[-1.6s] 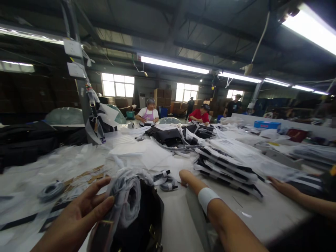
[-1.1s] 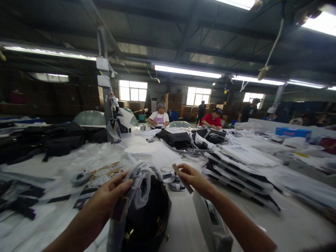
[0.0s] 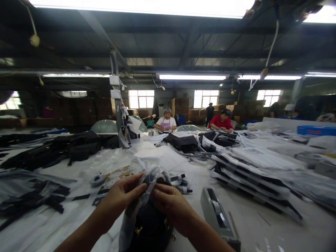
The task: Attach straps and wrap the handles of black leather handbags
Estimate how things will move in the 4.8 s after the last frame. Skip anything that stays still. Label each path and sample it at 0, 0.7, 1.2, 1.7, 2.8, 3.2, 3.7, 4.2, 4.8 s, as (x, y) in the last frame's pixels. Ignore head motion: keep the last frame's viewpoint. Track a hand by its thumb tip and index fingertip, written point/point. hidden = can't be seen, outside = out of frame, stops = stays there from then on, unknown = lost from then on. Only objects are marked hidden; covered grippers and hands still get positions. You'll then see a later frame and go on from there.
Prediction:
black leather handbag: (148, 224) (147, 228) (140, 230) (141, 230) (148, 228) (147, 228) (149, 228) (148, 237) (158, 221)
coiled strap in white wrap: (153, 179) (156, 181) (154, 181) (152, 181) (157, 184) (156, 185) (156, 183) (156, 186) (156, 188)
left hand: (150, 183)/(150, 173) (151, 187)/(153, 175) (146, 186)/(136, 163) (148, 188)/(144, 179) (146, 195)/(149, 190) (142, 200)/(146, 191) (146, 210)/(150, 189) (153, 198)/(153, 193) (152, 199)/(147, 197)
right hand: (154, 190)/(146, 184) (152, 186)/(145, 182) (150, 187)/(144, 181) (155, 186)/(147, 183) (153, 192)/(151, 188) (148, 195)/(150, 199) (149, 196)/(150, 196) (154, 197)/(152, 190) (230, 222)/(230, 228)

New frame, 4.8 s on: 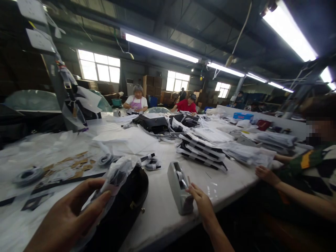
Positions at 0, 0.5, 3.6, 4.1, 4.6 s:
black leather handbag: (122, 209) (121, 208) hidden hidden (117, 183)
coiled strap in white wrap: (120, 174) (120, 175) hidden hidden (122, 155)
brown hang tag with string: hidden hidden hidden (83, 158) (73, 150)
left hand: (113, 189)/(108, 186) (110, 190)/(105, 185) (89, 158)/(89, 158) (90, 143)/(90, 146) (72, 114)/(74, 116)
right hand: (190, 186)/(189, 190) (194, 199)/(192, 200) unknown

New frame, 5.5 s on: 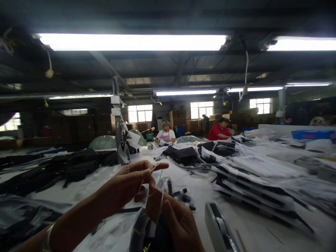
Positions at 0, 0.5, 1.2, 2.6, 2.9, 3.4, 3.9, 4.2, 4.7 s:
black leather handbag: (156, 235) (153, 246) (151, 243) (153, 231) (153, 227) (156, 231) stops
brown hang tag with string: (154, 204) (162, 219) hidden outside outside outside outside outside outside
left hand: (152, 170)/(152, 175) (150, 184)/(151, 189) (144, 241)/(145, 241) outside outside outside outside outside outside
right hand: (165, 202)/(152, 192) (172, 213)/(164, 214) (149, 231)/(150, 251) outside outside outside outside outside outside

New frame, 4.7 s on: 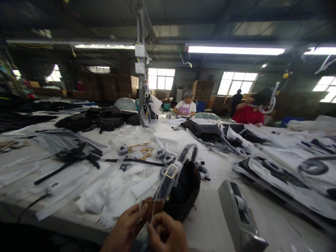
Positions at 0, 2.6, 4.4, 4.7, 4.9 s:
left hand: (148, 202)/(155, 200) (202, 113)/(202, 113) unknown

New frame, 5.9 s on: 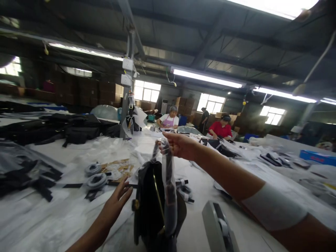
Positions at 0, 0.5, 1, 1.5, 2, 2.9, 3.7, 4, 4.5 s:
black leather handbag: (158, 206) (163, 212) (157, 229) (160, 239) (166, 233) (168, 244) (165, 250) (164, 247) (159, 226)
coiled strap in white wrap: hidden hidden (198, 195) (189, 190) (189, 189) (212, 203) (210, 203) (195, 195) (177, 185)
left hand: (132, 184)/(127, 176) (147, 194)/(146, 171) (178, 190)/(176, 184) (179, 186)/(176, 183) (188, 196)/(181, 194) (202, 209)/(195, 194) (193, 208)/(184, 195) (186, 209)/(181, 201) (165, 189)/(164, 185)
right hand: (164, 134)/(160, 139) (170, 134)/(164, 138) (181, 141)/(174, 151) (182, 183)/(182, 181) (186, 190)/(188, 191) (202, 213)/(191, 192) (200, 210)/(190, 197) (192, 204)/(184, 199) unknown

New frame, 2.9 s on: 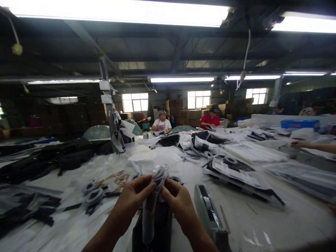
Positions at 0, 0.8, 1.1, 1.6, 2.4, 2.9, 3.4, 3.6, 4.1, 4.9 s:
black leather handbag: (154, 225) (155, 229) (154, 223) (143, 205) (140, 217) (144, 225) (144, 227) (147, 227) (142, 225) (146, 226)
coiled strap in white wrap: (160, 176) (162, 177) (155, 176) (143, 173) (140, 180) (146, 181) (148, 181) (148, 183) (143, 184) (149, 183)
brown cardboard strip: hidden hidden hidden hidden (172, 179) (158, 181) (137, 183) (137, 184) (131, 191) hidden
left hand: (158, 183)/(159, 177) (156, 186)/(155, 180) (152, 189)/(154, 186) (136, 179)/(140, 178) (135, 187)/(139, 185) (142, 193)/(145, 186) (145, 197)/(148, 188) (145, 197)/(143, 184) (142, 197)/(145, 195) (143, 205)/(146, 195)
right hand: (160, 187)/(157, 177) (160, 186)/(157, 180) (158, 185)/(155, 184) unknown

